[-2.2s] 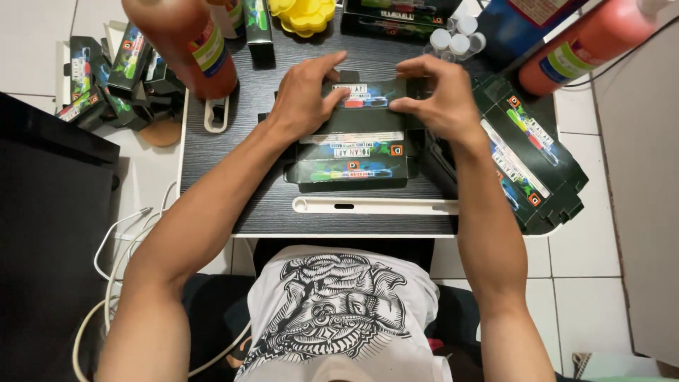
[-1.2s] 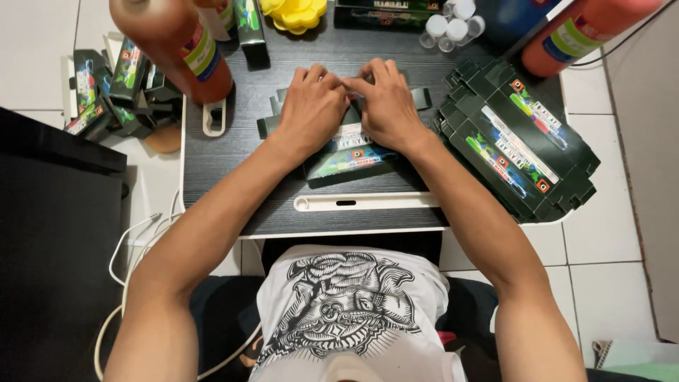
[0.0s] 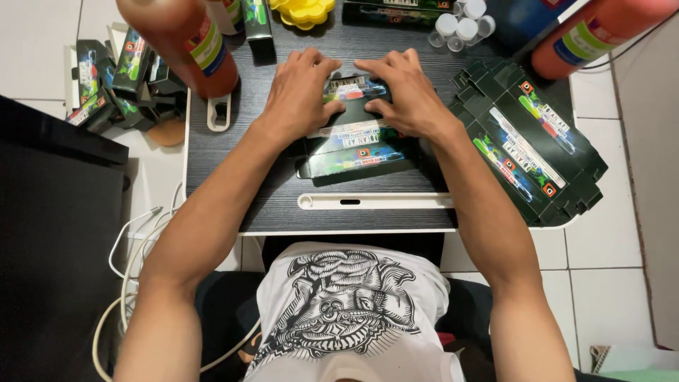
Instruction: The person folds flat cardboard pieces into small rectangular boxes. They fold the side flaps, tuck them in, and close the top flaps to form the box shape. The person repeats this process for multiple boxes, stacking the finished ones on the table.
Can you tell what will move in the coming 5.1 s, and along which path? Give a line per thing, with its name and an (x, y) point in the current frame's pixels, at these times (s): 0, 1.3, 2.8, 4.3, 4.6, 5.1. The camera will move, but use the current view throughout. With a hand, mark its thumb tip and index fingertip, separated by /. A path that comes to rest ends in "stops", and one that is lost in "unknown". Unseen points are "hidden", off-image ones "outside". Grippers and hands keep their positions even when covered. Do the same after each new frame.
dark green printed cardboard box blank with white inside: (353, 125) (348, 120) (356, 110) (366, 113) (360, 121) (358, 119)
left hand: (344, 106)/(339, 62) (331, 76)/(331, 78) (380, 131)/(352, 103) (355, 109)/(340, 94) (331, 89)/(331, 85) (334, 97)/(336, 94)
right hand: (368, 106)/(356, 62) (376, 67)/(375, 72) (380, 102)/(363, 75) (403, 87)/(395, 47) (380, 105)/(388, 73) (391, 88)/(382, 75)

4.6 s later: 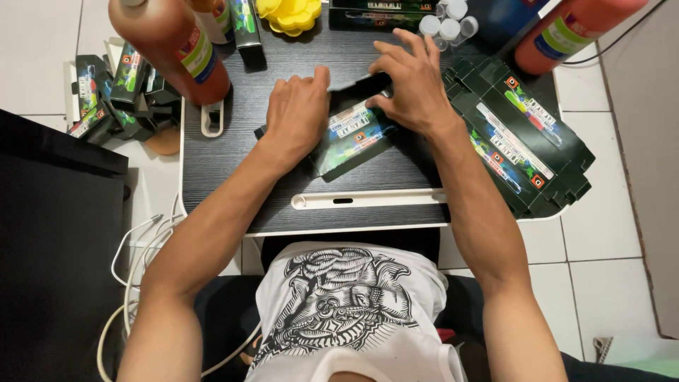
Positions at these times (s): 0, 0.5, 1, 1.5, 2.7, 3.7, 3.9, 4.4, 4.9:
dark green printed cardboard box blank with white inside: (350, 122) (348, 120) (341, 121) (336, 121) (343, 113) (353, 105) stops
left hand: (320, 92)/(320, 89) (323, 100)/(325, 96) (302, 114)/(303, 105) (321, 159)/(304, 136) (341, 142)/(328, 108) (365, 133)/(336, 113) (363, 137)/(352, 92) (365, 147)/(335, 114) (352, 126)/(344, 91)
right hand: (369, 106)/(374, 74) (378, 89)/(368, 77) (375, 81)/(371, 84) (383, 112)/(368, 106) (378, 95)/(360, 72) (375, 88)/(365, 66) (354, 105)/(341, 84) (358, 81)/(355, 79) (393, 73)/(381, 47)

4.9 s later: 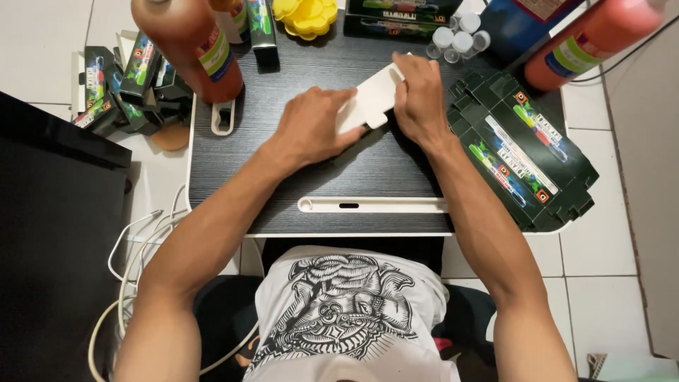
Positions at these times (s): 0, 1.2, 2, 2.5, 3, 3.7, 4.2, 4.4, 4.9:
dark green printed cardboard box blank with white inside: (361, 108) (349, 98) (345, 93) (342, 87) (342, 88) (344, 92) (341, 94) stops
left hand: (362, 130)/(356, 95) (348, 134)/(353, 125) (350, 122)/(348, 121) (350, 115)/(340, 93) (354, 119)/(344, 94) (345, 127)/(313, 99) (323, 135)/(288, 95) (319, 138)/(289, 94) (318, 138)/(289, 94)
right hand: (404, 80)/(394, 54) (406, 68)/(401, 53) (379, 117)/(376, 107) (368, 108)/(382, 91) (360, 113)/(380, 95) (359, 119)/(388, 92) (383, 119)/(402, 82) (388, 117)/(408, 76) (353, 119)/(392, 65)

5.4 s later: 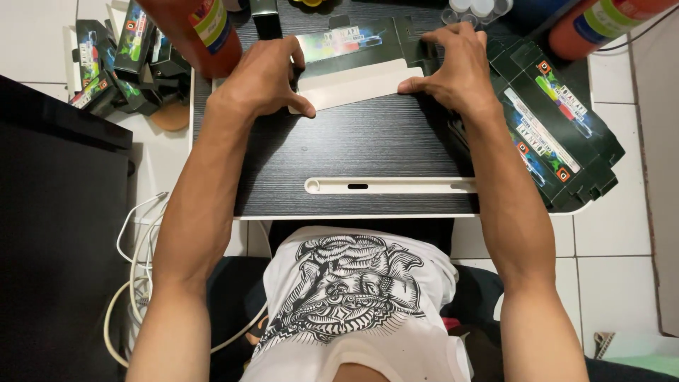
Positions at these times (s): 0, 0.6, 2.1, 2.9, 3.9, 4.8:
dark green printed cardboard box blank with white inside: (345, 66) (350, 53) (347, 62) (349, 61) (358, 64) (375, 76)
left hand: (313, 123)/(296, 70) (339, 86)/(337, 65) (339, 122)/(312, 102) (359, 118)/(325, 98) (369, 88)/(358, 87) (344, 17)/outside
right hand: (397, 90)/(425, 36) (389, 84)/(398, 39) (381, 103)/(401, 77) (374, 102)/(400, 74) (465, 20)/(479, 3) (403, 46)/(420, 12)

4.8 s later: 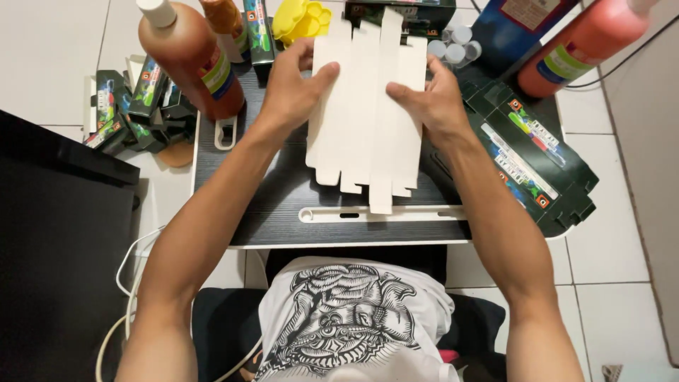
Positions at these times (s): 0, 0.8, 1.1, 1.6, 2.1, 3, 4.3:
dark green printed cardboard box blank with white inside: (366, 114) (369, 138) (369, 133) (365, 129) (364, 127) (359, 150) (361, 153)
left hand: (338, 66)/(330, 44) (335, 88)/(327, 84) (342, 80)/(333, 82) (331, 71)/(328, 69) (332, 69)/(324, 86) (333, 101)/(338, 78) (345, 123)/(333, 108)
right hand: (389, 89)/(404, 60) (376, 107)/(401, 51) (376, 105)/(404, 52) (377, 97)/(410, 45) (377, 94)/(410, 46) (369, 110)/(390, 62) (354, 117)/(349, 97)

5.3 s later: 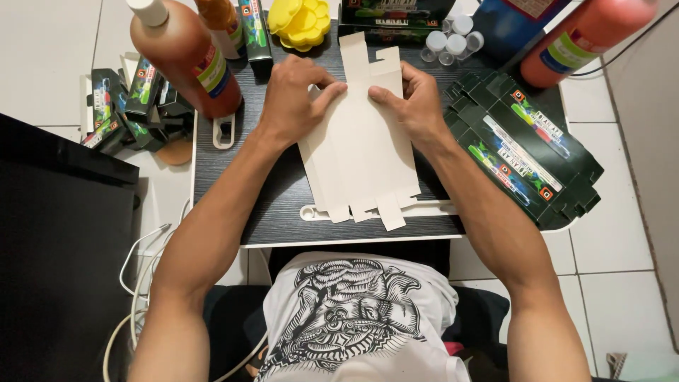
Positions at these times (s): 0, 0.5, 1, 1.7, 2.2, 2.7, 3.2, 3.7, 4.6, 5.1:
dark green printed cardboard box blank with white inside: (358, 138) (357, 139) (355, 143) (353, 145) (360, 161) (355, 153) (357, 152) (355, 152) (354, 145) (353, 140)
left hand: (345, 85)/(336, 89) (339, 92)/(324, 98) (343, 94)/(334, 99) (338, 97)/(337, 68) (350, 101)/(343, 107) (340, 111)/(348, 100) (345, 117)/(340, 111) (352, 92)/(342, 98) (370, 82)/(353, 84) (371, 72)/(354, 74)
right hand: (368, 92)/(372, 70) (367, 92)/(372, 72) (364, 97)/(367, 76) (374, 85)/(374, 81) (385, 95)/(376, 89) (379, 106)/(356, 92) (364, 103)/(362, 99) (371, 93)/(391, 51) (379, 85)/(386, 69) (383, 79)/(390, 69)

